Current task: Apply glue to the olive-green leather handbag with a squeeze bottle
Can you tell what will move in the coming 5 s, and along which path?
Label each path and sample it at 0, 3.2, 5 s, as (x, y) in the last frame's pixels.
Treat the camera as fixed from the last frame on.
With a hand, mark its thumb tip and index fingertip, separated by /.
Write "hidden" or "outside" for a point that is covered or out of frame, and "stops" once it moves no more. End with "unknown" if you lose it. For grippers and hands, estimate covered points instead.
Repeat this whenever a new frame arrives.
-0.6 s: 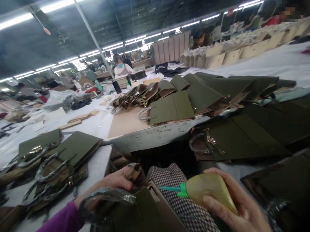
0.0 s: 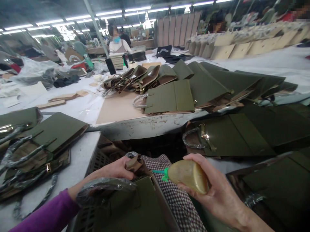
olive-green leather handbag: (133, 203) (137, 221) hidden
yellowish glue squeeze bottle with green nozzle: (186, 176) (209, 213) (217, 198)
right hand: (180, 180)/(185, 160) (203, 219)/(201, 192) (214, 195)/(215, 184)

